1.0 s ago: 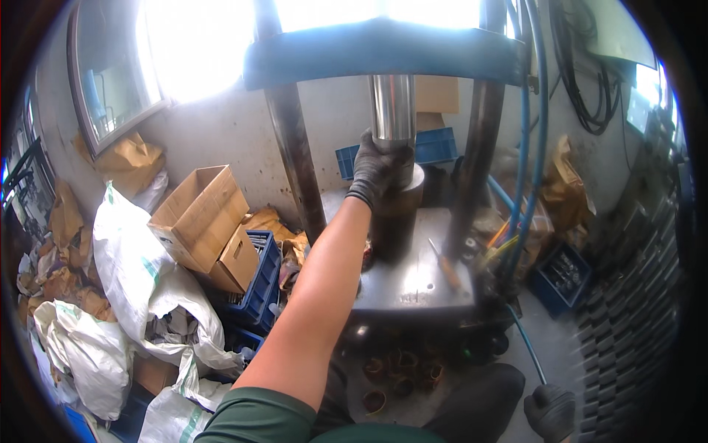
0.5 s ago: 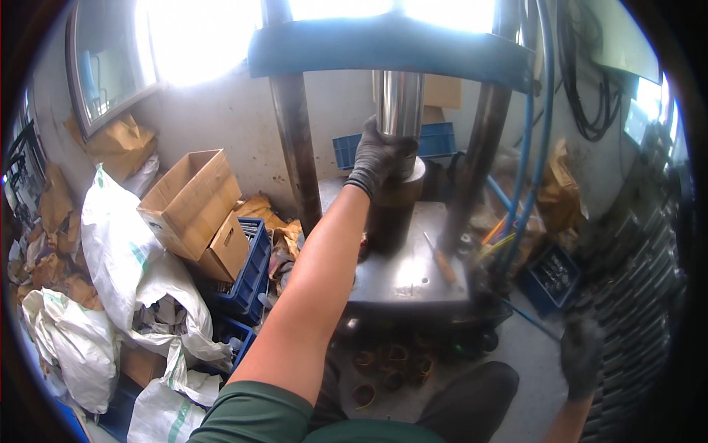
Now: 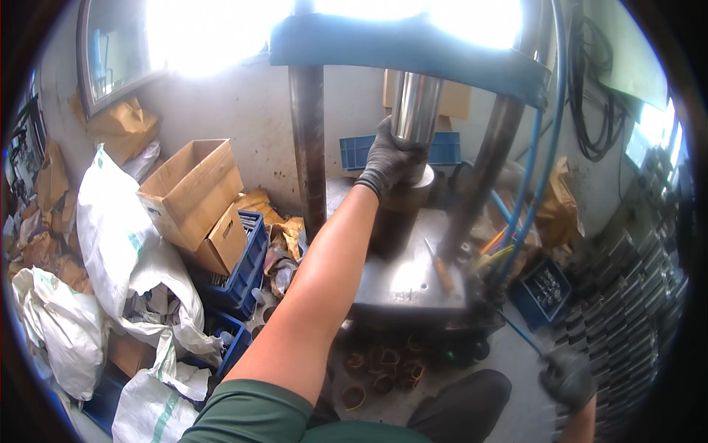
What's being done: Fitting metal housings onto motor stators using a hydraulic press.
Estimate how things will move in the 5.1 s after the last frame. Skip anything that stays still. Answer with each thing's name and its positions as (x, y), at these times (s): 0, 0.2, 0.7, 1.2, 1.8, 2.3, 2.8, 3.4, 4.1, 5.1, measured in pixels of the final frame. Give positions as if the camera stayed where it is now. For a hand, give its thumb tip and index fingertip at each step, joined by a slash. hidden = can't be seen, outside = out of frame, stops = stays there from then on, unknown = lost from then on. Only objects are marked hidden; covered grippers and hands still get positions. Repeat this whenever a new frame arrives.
shiny cylindrical metal housing: (415, 111) (409, 111) (407, 118) (406, 128) (405, 136) (406, 139) (408, 143) (408, 143) (412, 144) (387, 265)
blue press control lever: (525, 337) (513, 353) (514, 350) (517, 353) (517, 352) (520, 344) (521, 349) (521, 346) (534, 330) (543, 314)
left hand: (430, 150)/(406, 120) (422, 150)/(395, 120) (423, 147)/(401, 126) (417, 142)/(397, 127) (419, 143)/(395, 129) (420, 149)/(395, 136) (421, 151)/(398, 140) (420, 152)/(395, 140) (424, 151)/(393, 131) (393, 269)/(397, 258)
right hand: (546, 371)/(547, 362) (512, 407)/(520, 407) (514, 403)/(525, 406) (516, 402)/(526, 406) (514, 402)/(525, 405) (528, 391)/(529, 382) (527, 397)/(525, 391) (532, 391)/(530, 383) (567, 332)/(565, 321) (573, 281)/(579, 267)

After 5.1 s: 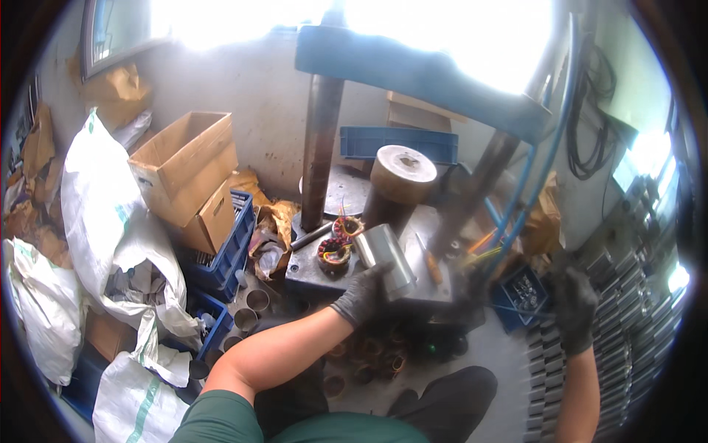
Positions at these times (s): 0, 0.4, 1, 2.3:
shiny cylindrical metal housing: (386, 256) (385, 264) (407, 266) (415, 270)
blue press control lever: (531, 315) (518, 335) stops
left hand: (394, 260)/(395, 250) (397, 261)/(394, 264) (387, 254)/(383, 253) (391, 244)/(382, 227)
right hand: (560, 287)/(566, 275) (424, 334)/(443, 301) (404, 296)/(427, 260) (404, 302)/(432, 276)

